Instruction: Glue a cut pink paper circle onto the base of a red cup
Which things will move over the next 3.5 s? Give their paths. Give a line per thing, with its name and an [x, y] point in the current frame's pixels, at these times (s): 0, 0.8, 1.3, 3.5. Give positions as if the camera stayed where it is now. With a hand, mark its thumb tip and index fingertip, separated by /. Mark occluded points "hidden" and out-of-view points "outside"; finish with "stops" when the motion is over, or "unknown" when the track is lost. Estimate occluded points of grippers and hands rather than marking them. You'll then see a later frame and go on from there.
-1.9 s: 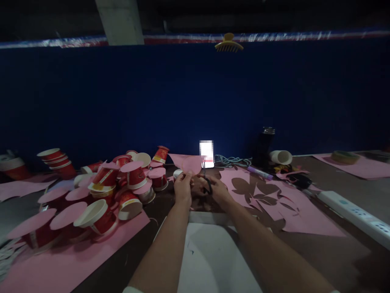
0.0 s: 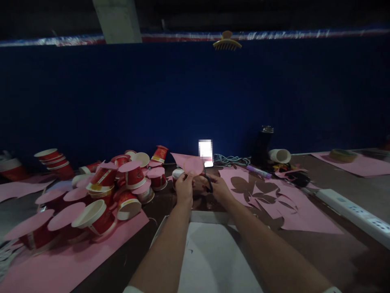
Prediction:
left hand: [193, 171]/[192, 175] [191, 170]/[190, 174] [189, 169]/[188, 172] [184, 168]/[184, 170]

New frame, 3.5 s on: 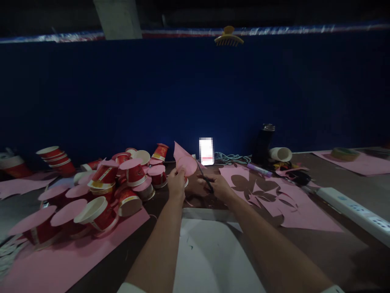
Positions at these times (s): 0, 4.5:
left hand: [185, 165]/[185, 168] [192, 169]/[185, 164]

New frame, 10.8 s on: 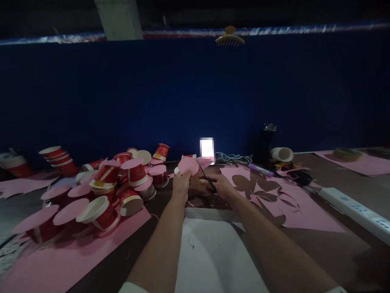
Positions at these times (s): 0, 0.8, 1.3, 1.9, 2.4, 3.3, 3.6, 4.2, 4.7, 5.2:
pink paper circle: [188, 166] [188, 166] [188, 166] [188, 166] [190, 167] [190, 168] [189, 168] [191, 168] [203, 172] [197, 173]
black scissors: [208, 179] [208, 180] [208, 179] [208, 180] [210, 180] [210, 179] [211, 179] [211, 177] [217, 175] [210, 174]
right hand: [200, 182]/[198, 178] [200, 181]/[198, 179] [200, 182]/[198, 180] [200, 183]/[198, 179] [202, 182]/[199, 179] [202, 181]/[200, 179] [204, 179]/[202, 178] [205, 178]/[203, 175] [209, 174]/[208, 166] [202, 177]/[202, 168]

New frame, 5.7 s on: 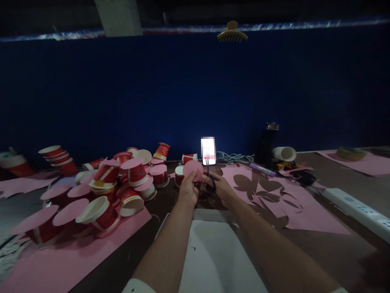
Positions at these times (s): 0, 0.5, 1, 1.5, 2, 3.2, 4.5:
pink paper circle: [193, 170] [189, 169] [189, 170] [189, 169] [188, 170] [186, 165] [190, 164]
left hand: [197, 170]/[195, 171] [192, 168]/[190, 167] [193, 168]/[189, 167] [193, 168]/[190, 168] [193, 168]/[190, 168] [188, 166]/[185, 166] [194, 168]/[189, 168]
right hand: [203, 177]/[201, 171] [201, 182]/[197, 176] [200, 184]/[197, 177] [200, 184]/[196, 178] [200, 183]/[196, 178] [206, 175]/[206, 173] [201, 181]/[201, 176]

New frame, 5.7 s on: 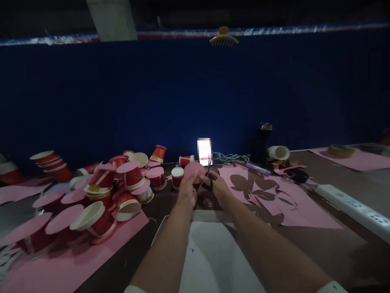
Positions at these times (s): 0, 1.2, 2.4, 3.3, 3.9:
pink paper circle: [194, 172] [184, 170] [184, 170] [185, 169] [199, 175]
black scissors: [209, 173] [202, 182] [201, 182] [212, 177] [213, 177]
left hand: [198, 170]/[196, 169] [189, 169]/[185, 169] [188, 168]/[188, 171] [189, 171]/[185, 169] [203, 176]/[201, 174]
right hand: [201, 176]/[201, 172] [196, 189]/[195, 182] [195, 187]/[194, 184] [208, 182]/[208, 176] [205, 176]/[205, 170]

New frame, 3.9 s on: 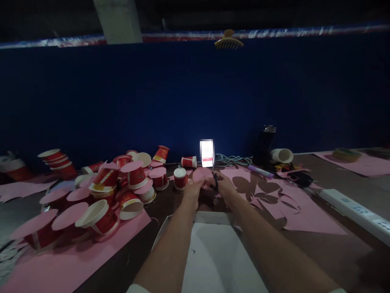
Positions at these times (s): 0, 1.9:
left hand: [205, 178]/[204, 175] [210, 167]/[209, 163]

